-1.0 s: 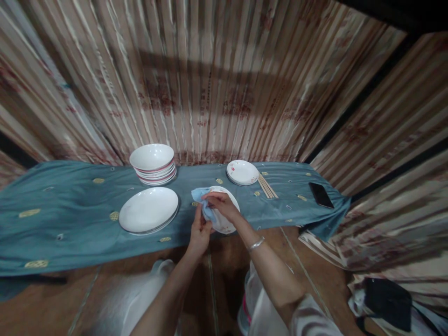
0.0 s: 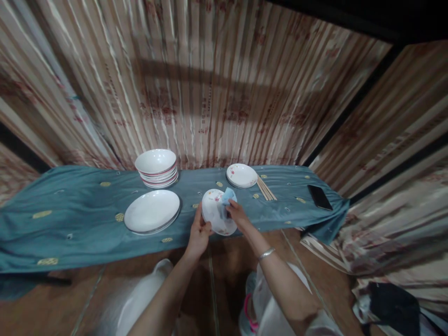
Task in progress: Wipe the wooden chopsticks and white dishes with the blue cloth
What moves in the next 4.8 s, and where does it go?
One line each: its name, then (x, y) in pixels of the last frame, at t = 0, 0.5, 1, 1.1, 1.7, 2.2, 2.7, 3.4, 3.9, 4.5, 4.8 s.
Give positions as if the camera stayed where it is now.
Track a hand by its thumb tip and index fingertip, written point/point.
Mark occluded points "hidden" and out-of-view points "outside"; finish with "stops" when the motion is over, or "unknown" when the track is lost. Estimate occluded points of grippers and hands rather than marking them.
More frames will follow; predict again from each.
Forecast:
small white floral dish: (220, 212) (219, 212) (219, 212) (220, 212) (220, 212) (221, 213) (223, 213) (221, 214) (223, 211) (221, 204) (222, 203)
light blue cloth: (227, 200) (223, 218) (217, 225) (216, 225) (212, 217) (211, 207) (210, 198) (223, 202) (232, 205) (232, 208) (228, 216)
left hand: (214, 221)/(200, 205) (213, 220)/(200, 203) (214, 217)/(201, 203) (214, 216)/(200, 203) (218, 224)/(201, 202) (218, 227)/(205, 201) (217, 229)/(207, 203) (214, 226)/(199, 206) (215, 221)/(202, 203) (216, 213)/(201, 199) (217, 211)/(202, 198)
right hand: (225, 207)/(222, 200) (227, 220)/(223, 222) (212, 221)/(208, 223) (211, 219)/(206, 220) (210, 212)/(205, 211) (212, 203)/(207, 198) (215, 200)/(208, 190) (228, 198)/(227, 196) (236, 203)/(237, 199) (235, 210)/(232, 211) (231, 216)/(226, 214)

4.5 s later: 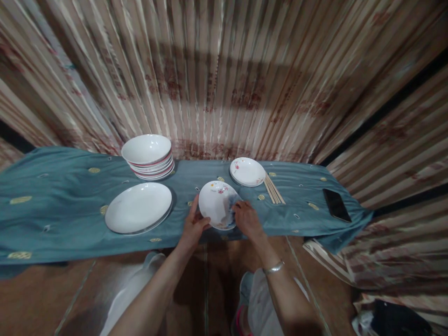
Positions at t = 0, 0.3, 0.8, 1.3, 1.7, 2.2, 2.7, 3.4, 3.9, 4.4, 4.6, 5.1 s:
light blue cloth: (232, 209) (226, 218) (210, 210) (212, 200) (224, 197) (227, 213) (220, 226) (211, 219) (220, 226) (229, 220) (230, 216) (226, 204)
left hand: (211, 218)/(197, 196) (213, 216)/(198, 195) (208, 214)/(201, 194) (211, 215)/(201, 194) (212, 216)/(202, 195) (211, 218)/(202, 195) (211, 219)/(202, 197) (207, 213)/(201, 197) stops
right hand: (235, 212)/(231, 213) (230, 219)/(224, 216) (212, 215)/(202, 207) (215, 199)/(210, 189) (226, 200)/(222, 191) (232, 212)/(229, 210) (222, 224)/(216, 224) (209, 216)/(201, 207) (220, 229)/(207, 225) (230, 218)/(226, 222) (231, 213)/(229, 217) (230, 206)/(224, 202)

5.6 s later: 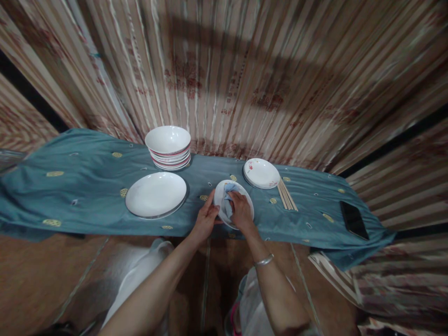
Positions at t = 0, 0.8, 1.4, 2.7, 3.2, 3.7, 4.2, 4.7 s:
light blue cloth: (229, 199) (224, 215) (234, 215) (223, 213) (221, 202) (231, 193) (236, 205) (229, 212)
right hand: (232, 204)/(226, 193) (224, 218)/(218, 214) (238, 220)/(231, 218) (224, 216)/(216, 212) (223, 202)/(220, 189) (229, 200)/(229, 188) (237, 210)/(234, 201) (230, 215)/(228, 207)

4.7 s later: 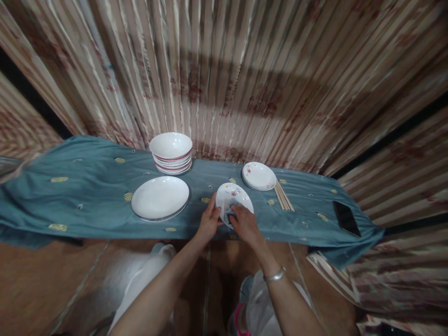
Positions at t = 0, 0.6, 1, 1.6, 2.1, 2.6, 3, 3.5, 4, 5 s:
light blue cloth: (230, 213) (222, 202) (237, 196) (234, 217) (225, 217) (218, 207) (217, 204) (220, 201) (232, 202) (238, 186)
right hand: (231, 216)/(228, 208) (224, 201)/(222, 193) (236, 201)/(235, 192) (236, 218)/(235, 214) (226, 218)/(222, 215) (222, 210)/(214, 202) (220, 206)/(214, 197) (222, 200)/(218, 193) (232, 201)/(231, 194) (238, 201)/(234, 188)

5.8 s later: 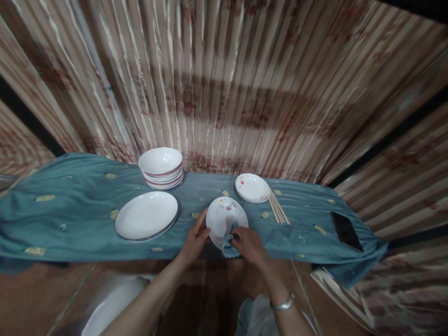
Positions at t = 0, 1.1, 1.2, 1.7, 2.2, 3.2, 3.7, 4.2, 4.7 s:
light blue cloth: (230, 244) (212, 229) (213, 226) (222, 210) (234, 224) (217, 237) (222, 212) (240, 221) (227, 255)
left hand: (213, 228)/(206, 209) (214, 223)/(209, 208) (215, 223)/(209, 208) (216, 225)/(209, 208) (217, 224)/(209, 207) (214, 216)/(215, 205) (219, 221)/(216, 207) stops
right hand: (234, 239)/(230, 238) (216, 227)/(208, 216) (215, 226)/(209, 214) (225, 217)/(220, 204) (238, 229)/(233, 221) (219, 234)/(211, 220) (223, 221)/(220, 206) (243, 228)/(239, 219) (230, 244)/(225, 243)

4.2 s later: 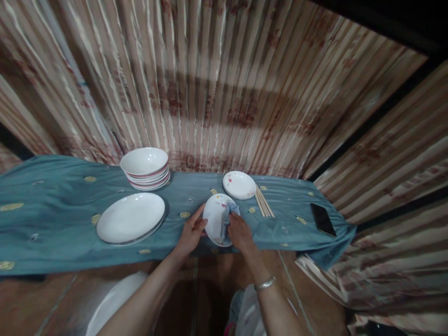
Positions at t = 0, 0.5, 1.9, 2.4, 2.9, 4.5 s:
small white floral dish: (221, 220) (222, 219) (204, 219) (204, 218) stops
light blue cloth: (227, 217) (215, 251) (216, 225) (195, 245) (191, 225) (186, 234)
left hand: (209, 220)/(204, 206) (207, 217)/(206, 205) (189, 219)/(187, 207) (186, 219)/(185, 207) stops
right hand: (231, 224)/(227, 216) (218, 240)/(213, 239) (216, 230)/(211, 224) (198, 243)/(189, 233) (195, 223)/(192, 206) (194, 232)/(186, 226)

